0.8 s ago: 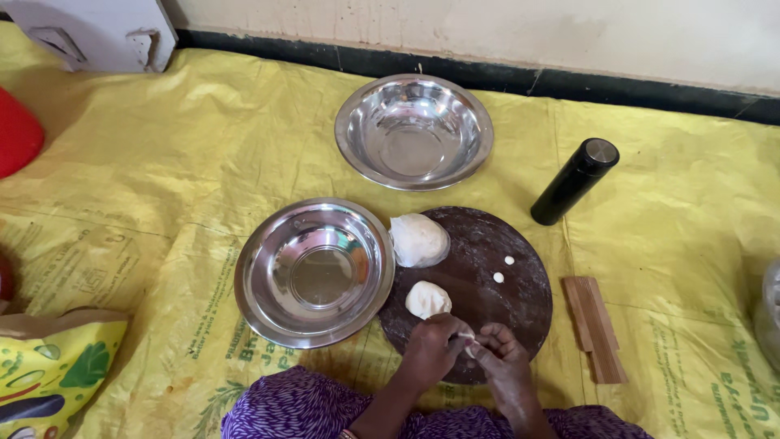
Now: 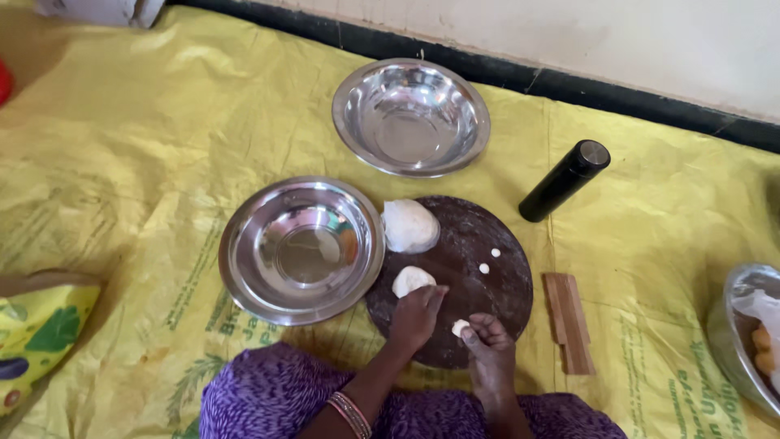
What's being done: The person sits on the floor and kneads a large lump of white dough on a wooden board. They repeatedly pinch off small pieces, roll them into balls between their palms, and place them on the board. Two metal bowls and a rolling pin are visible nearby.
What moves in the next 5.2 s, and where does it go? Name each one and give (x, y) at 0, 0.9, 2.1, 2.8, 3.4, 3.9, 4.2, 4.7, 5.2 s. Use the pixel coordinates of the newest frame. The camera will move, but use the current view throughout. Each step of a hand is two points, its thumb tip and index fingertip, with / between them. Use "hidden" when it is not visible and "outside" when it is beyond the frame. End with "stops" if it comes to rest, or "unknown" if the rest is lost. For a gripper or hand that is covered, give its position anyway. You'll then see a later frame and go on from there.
small white dough ball: (461, 328) hidden hidden hidden hidden hidden hidden hidden (434, 332)
left hand: (445, 303)/(446, 293) (418, 345)/(444, 349) (389, 333)/(437, 316) (380, 320)/(424, 299) (402, 319)/(431, 305) (382, 317)/(421, 299) (380, 311)/(416, 297) (355, 306)/(389, 287) (373, 301)/(405, 293)
right hand: (466, 335)/(468, 322) (487, 378)/(438, 322) (412, 372)/(411, 317) (428, 345)/(423, 291) (420, 334)/(423, 278) (402, 344)/(404, 283) (389, 366)/(378, 301) (414, 357)/(405, 341) (447, 339)/(435, 315)

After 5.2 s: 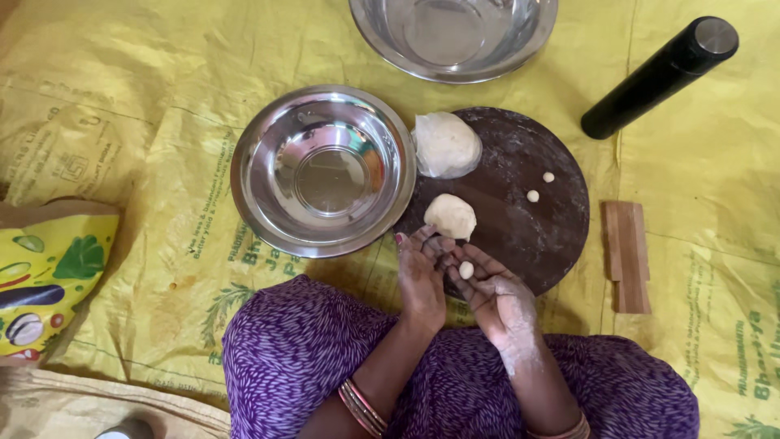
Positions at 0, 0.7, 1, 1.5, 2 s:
small white dough ball: (466, 270) (511, 248) (504, 251) (495, 259) (489, 249)
left hand: (397, 236)/(434, 226) (401, 230)/(438, 224) (401, 230)/(441, 223) (445, 226)/(457, 227) (483, 255)/(482, 241)
right hand: (481, 277)/(468, 250) (524, 262)/(515, 226) (516, 263)/(505, 228) (535, 241)/(497, 236) (500, 260)/(493, 241)

